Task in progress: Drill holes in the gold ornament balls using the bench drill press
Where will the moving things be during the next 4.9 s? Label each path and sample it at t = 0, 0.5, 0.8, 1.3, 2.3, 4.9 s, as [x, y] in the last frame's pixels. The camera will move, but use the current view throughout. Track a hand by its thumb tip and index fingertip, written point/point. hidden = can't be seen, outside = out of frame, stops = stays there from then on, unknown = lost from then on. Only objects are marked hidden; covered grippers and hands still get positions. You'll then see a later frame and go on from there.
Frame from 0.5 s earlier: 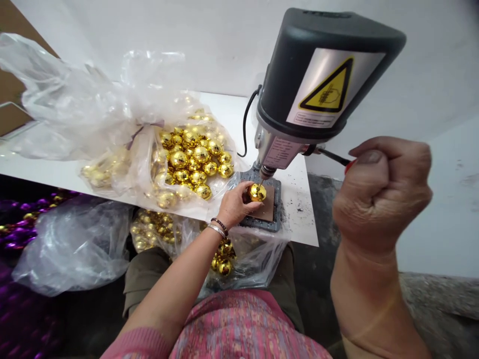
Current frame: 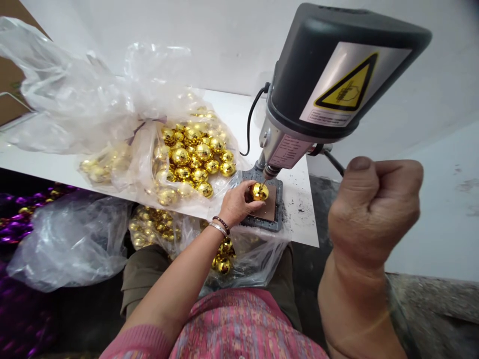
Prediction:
drill press lever with red knob: [341, 170] [335, 174] [333, 173] [329, 175] [359, 144] hidden
left hand: [262, 203]/[257, 184] [262, 203]/[256, 185] [262, 203]/[257, 185] [263, 202]/[258, 185] [260, 205]/[256, 187] [198, 187]/[201, 181]
right hand: [361, 163]/[353, 178] [340, 180]/[351, 164] [337, 185]/[345, 168] [337, 190]/[332, 176] [406, 105]/[374, 103] unknown

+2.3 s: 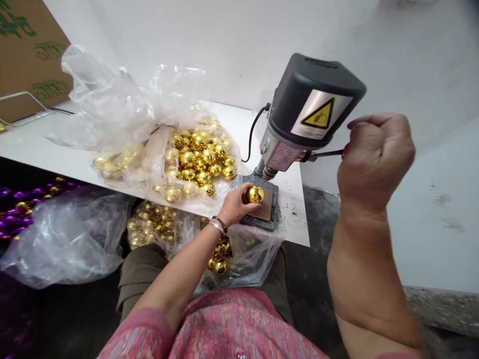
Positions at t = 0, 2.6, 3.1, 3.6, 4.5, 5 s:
gold ornament ball: [208, 190] [208, 190] [204, 180] [224, 196] [251, 190] [253, 190]
left hand: [258, 205]/[255, 189] [204, 185]/[206, 180] [201, 195]/[207, 192] [226, 201]/[227, 185] [256, 197]/[250, 186] [259, 197]/[255, 187]

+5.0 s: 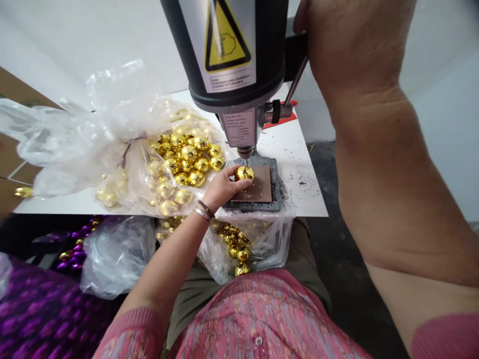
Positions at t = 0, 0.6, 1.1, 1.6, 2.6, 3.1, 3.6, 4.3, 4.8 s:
drill press lever with red knob: [303, 91] [305, 78] [286, 126] [289, 133] [286, 138] [306, 93] [308, 92] [302, 91] [301, 90]
gold ornament ball: [245, 176] [251, 177] [251, 178] [251, 177] [251, 179] [235, 203] hidden hidden hidden
gold ornament ball: hidden hidden hidden hidden hidden hidden hidden [228, 178] [242, 177]
left hand: [251, 182]/[247, 171] [256, 187]/[252, 171] [255, 186]/[251, 170] [255, 186]/[250, 171] [256, 186]/[251, 174] [239, 215]/[236, 192] [207, 183]/[209, 173] [230, 184]/[225, 167] [247, 186]/[242, 172]

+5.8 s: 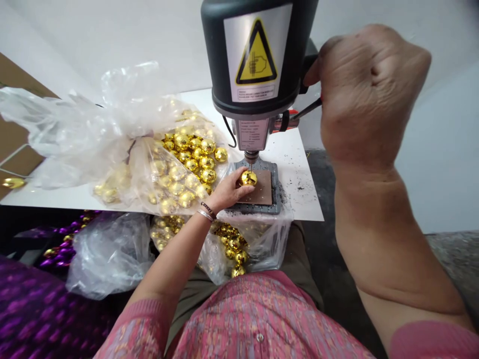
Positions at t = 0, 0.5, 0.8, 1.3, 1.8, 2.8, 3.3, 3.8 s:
drill press lever with red knob: [314, 105] [315, 104] [314, 110] [296, 134] [295, 140] [311, 120] [313, 121] [307, 125]
gold ornament ball: [249, 179] [253, 179] [253, 179] [253, 179] [253, 180] [241, 198] hidden hidden
left hand: [253, 187]/[249, 169] [257, 188]/[252, 170] [257, 188]/[254, 171] [256, 188]/[254, 172] [257, 188]/[256, 176] [244, 210]/[245, 191] [204, 188]/[206, 184] [215, 194]/[204, 180]
right hand: [344, 35]/[302, 77] [344, 33]/[303, 78] [334, 53]/[303, 86] [306, 149]/[290, 140] [303, 160]/[290, 148] [329, 89]/[300, 112] [332, 94]/[305, 120] [332, 97]/[297, 119]

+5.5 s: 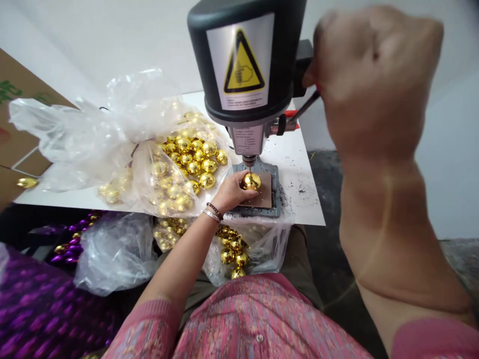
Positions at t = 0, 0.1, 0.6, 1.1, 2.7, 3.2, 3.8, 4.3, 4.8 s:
drill press lever with red knob: [311, 100] [299, 126] [295, 151] [291, 152] [313, 100] [312, 99] [310, 99] [297, 145] [294, 151]
gold ornament ball: hidden hidden hidden hidden [232, 180] [245, 180] [252, 183] stops
left hand: [257, 193]/[255, 177] [257, 193]/[255, 178] [257, 193]/[256, 180] [255, 193]/[254, 183] [234, 189]/[232, 175] [248, 188]/[244, 176] [255, 192]/[254, 175] [256, 192]/[254, 176] [256, 192]/[255, 180]
right hand: [325, 40]/[306, 95] [309, 90]/[308, 121] [294, 166]/[293, 168] [286, 177]/[284, 177] [338, 11]/[314, 77] unknown

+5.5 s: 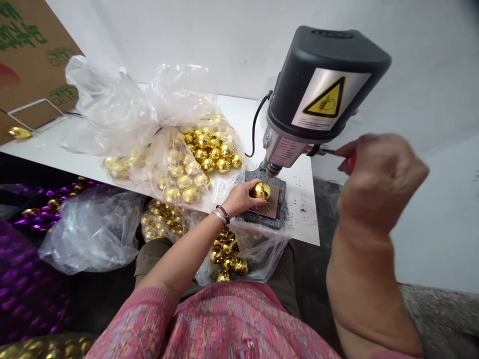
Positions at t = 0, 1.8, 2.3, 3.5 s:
drill press lever with red knob: [338, 153] [347, 144] [348, 146] [317, 170]
right hand: [367, 143]/[335, 157] [373, 113]/[348, 139] [374, 111]/[349, 142] [305, 191]/[303, 184]

